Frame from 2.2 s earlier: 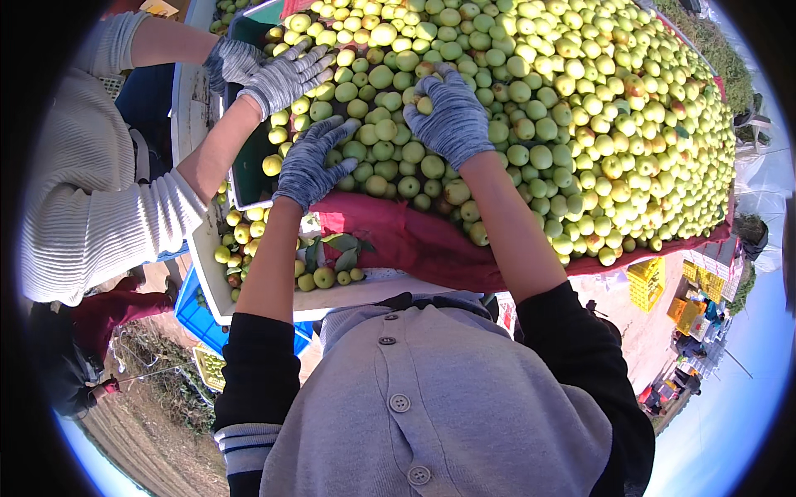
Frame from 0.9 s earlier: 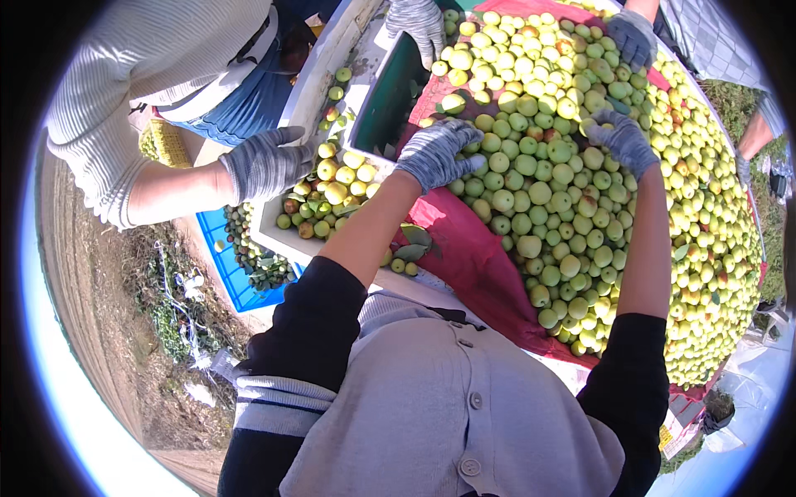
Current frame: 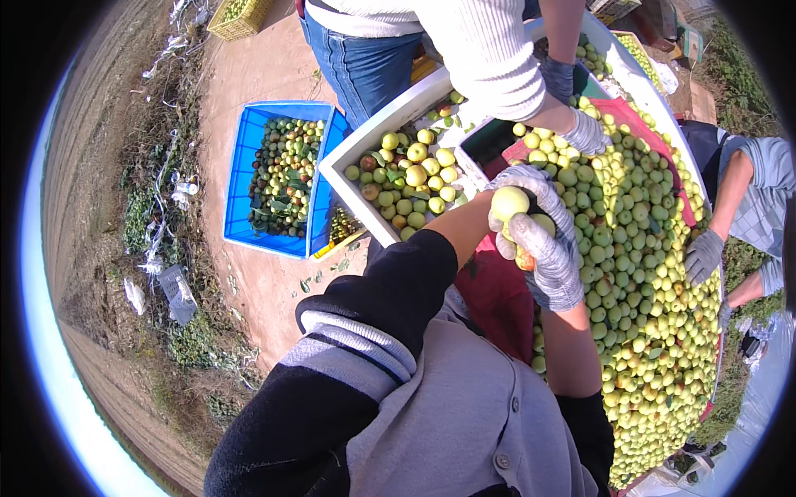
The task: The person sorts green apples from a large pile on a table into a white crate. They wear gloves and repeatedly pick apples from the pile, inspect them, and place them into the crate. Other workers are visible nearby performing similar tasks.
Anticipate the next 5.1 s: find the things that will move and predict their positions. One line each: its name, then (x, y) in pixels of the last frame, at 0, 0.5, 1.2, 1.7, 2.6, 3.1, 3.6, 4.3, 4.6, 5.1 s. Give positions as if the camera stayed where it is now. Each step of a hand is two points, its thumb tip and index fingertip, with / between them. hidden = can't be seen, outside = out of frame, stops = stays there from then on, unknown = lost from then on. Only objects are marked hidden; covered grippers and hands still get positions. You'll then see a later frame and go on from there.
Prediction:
handful of yellow-green and reddish apples: (519, 220) (365, 145) hidden hidden hidden hidden hidden hidden hidden hidden
left hand: (545, 199)/(541, 181) (558, 204)/(554, 182) (553, 205)/(552, 181) (533, 214)/(552, 175) (527, 211)/(546, 181) (523, 176)/(534, 162) (534, 202)/(545, 169) (522, 218)/(550, 193) (530, 184)/(541, 162) (522, 228)/(551, 203)
right hand: (499, 220)/(505, 183) (337, 102)/(319, 108) (565, 206)/(557, 183) (523, 254)/(542, 226) (645, 238)/(650, 235) (538, 229)/(559, 206) (586, 207)/(605, 183) (553, 279)/(558, 260) (545, 323)/(571, 293) (592, 322)/(605, 312)

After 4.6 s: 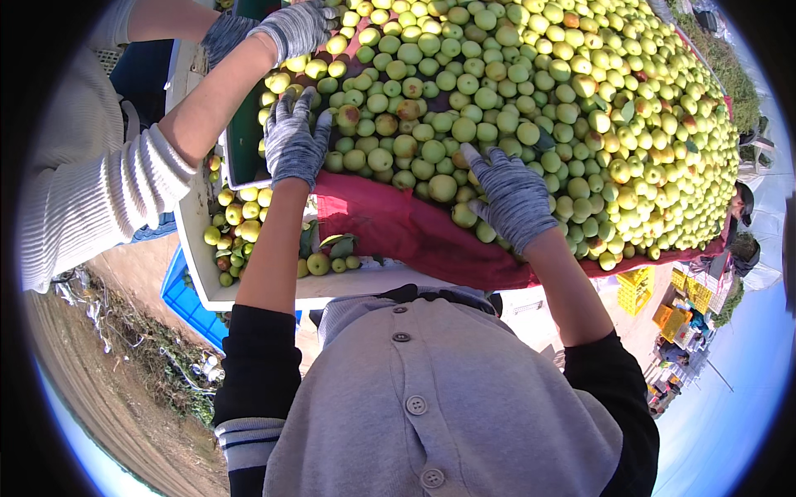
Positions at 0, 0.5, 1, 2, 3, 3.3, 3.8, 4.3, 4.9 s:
handful of small green apples: hidden hidden hidden hidden (445, 108) (400, 155) (462, 181) (322, 148) (292, 151)
bunch of green leaves: hidden hidden hidden hidden (486, 50) (521, 72) (575, 115) (663, 119) (641, 100)
left hand: (324, 116)/(310, 89) (360, 156)/(357, 106) (355, 145)/(350, 110) (349, 140)/(342, 117) (446, 98)/(452, 79) (398, 130)/(421, 122) (461, 123)/(491, 117) (305, 116)/(328, 94) (276, 126)/(290, 101)
right hand: (478, 202)/(471, 150) (528, 147)/(529, 124) (565, 104)/(568, 97) (593, 77)/(590, 68) (495, 43)/(500, 26) (580, 32)/(583, 23) (582, 111)/(585, 80) (671, 114)/(676, 105) (643, 97)/(653, 96)

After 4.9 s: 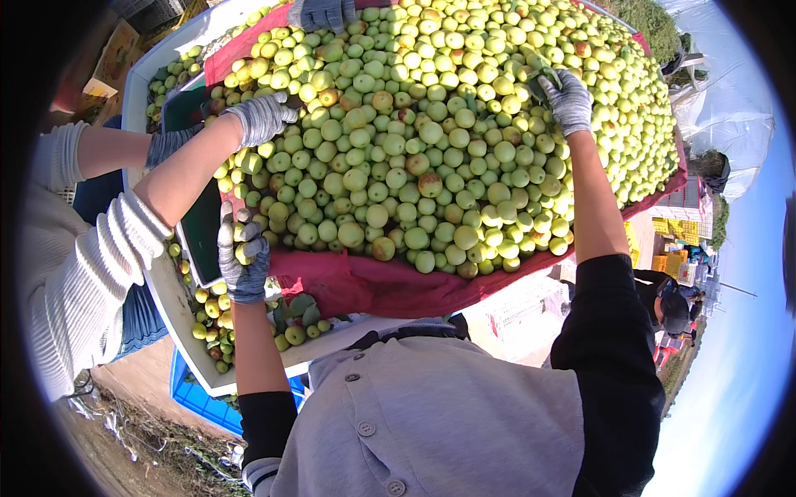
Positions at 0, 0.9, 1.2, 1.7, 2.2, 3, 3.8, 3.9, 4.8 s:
handful of small green apples: (241, 245) (243, 245) (243, 245) (245, 244) (245, 243) (279, 306) (225, 419) hidden hidden
bunch of green leaves: (539, 82) (488, 101) (472, 102) (484, 101) (454, 106) hidden (431, 167) (435, 187) hidden
left hand: (223, 226)/(228, 202) (225, 228)/(232, 204) (225, 228)/(234, 203) (230, 225)/(240, 202) (232, 221)/(240, 206) (262, 277)/(277, 269) (200, 415)/(201, 402) (225, 421)/(209, 433) (279, 354)/(272, 342)
right hand: (538, 78)/(550, 72) (490, 110)/(503, 99) (482, 112)/(495, 100) (483, 101)/(495, 91) (447, 118)/(465, 114) (425, 140)/(428, 134) (392, 131)/(388, 137) (406, 140)/(387, 148) (290, 210)/(291, 198)

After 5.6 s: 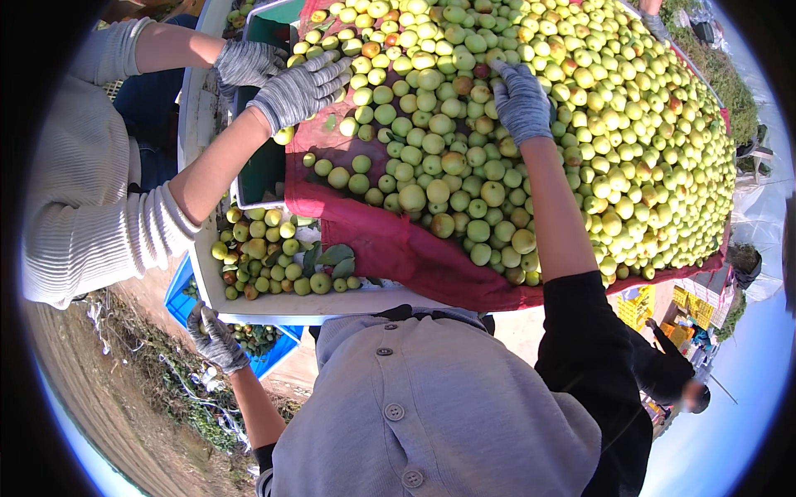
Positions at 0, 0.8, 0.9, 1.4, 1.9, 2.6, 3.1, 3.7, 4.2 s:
left hand: (204, 309)/(198, 303) (314, 248)/(319, 230) (327, 241)/(335, 227) (397, 231)/(410, 209) (425, 207)/(441, 172) (369, 201)/(401, 199) (330, 164)/(338, 147) (341, 166)/(334, 139) (342, 166)/(336, 130)
right hand: (495, 83)/(494, 66) (432, 80)/(435, 69) (440, 69)/(433, 65) (487, 123)/(491, 113) (547, 295)/(543, 277) (416, 262)/(420, 210) (430, 217)/(443, 169) (456, 81)/(476, 52) (389, 162)/(392, 129)

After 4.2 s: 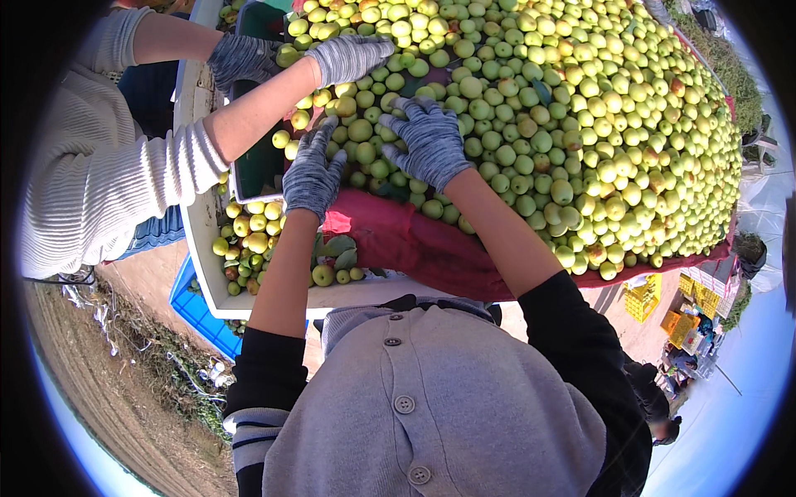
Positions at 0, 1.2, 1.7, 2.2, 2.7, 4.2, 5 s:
sprig of green leaves: hidden (503, 92) (548, 328) hidden hidden hidden hidden
green leaf: hidden hidden (500, 98) (504, 93) (523, 364) hidden hidden
left hand: (340, 156)/(333, 119) (364, 165)/(351, 137) (366, 177)/(366, 150) (360, 160)/(346, 146) (354, 155)/(347, 146) (345, 143)/(366, 151) (340, 147)/(366, 157)
right hand: (389, 150)/(391, 117) (510, 68)/(510, 59) (564, 321)/(567, 310) (498, 97)/(505, 80) (542, 324)/(542, 310) (518, 81)/(518, 80) (549, 63)/(556, 56)

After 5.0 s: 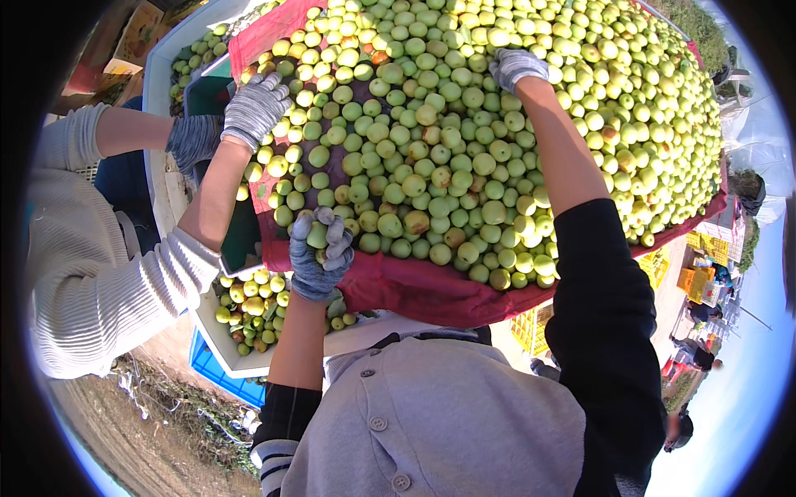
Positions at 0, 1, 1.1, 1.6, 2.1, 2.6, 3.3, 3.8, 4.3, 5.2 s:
handful of green and blemished apples: (318, 239) (310, 233) (302, 231) (276, 230) (282, 221) (280, 222) (281, 223) (280, 223) (306, 208) (268, 224)
left hand: (300, 215)/(324, 219) (284, 226)/(298, 191) (270, 224)/(287, 190) (245, 228)/(262, 196) (252, 214)/(277, 180) (250, 216)/(272, 181) (249, 218)/(273, 183) (248, 218)/(275, 182) (275, 210)/(298, 173) (232, 226)/(249, 185)
right hand: (493, 66)/(500, 55) (404, 224)/(404, 174) (379, 234)/(371, 186) (430, 156)/(443, 108) (370, 235)/(357, 183) (370, 135)/(361, 109) (380, 186)/(375, 151) (423, 127)/(430, 110) (326, 203)/(310, 181) (370, 71)/(372, 52)

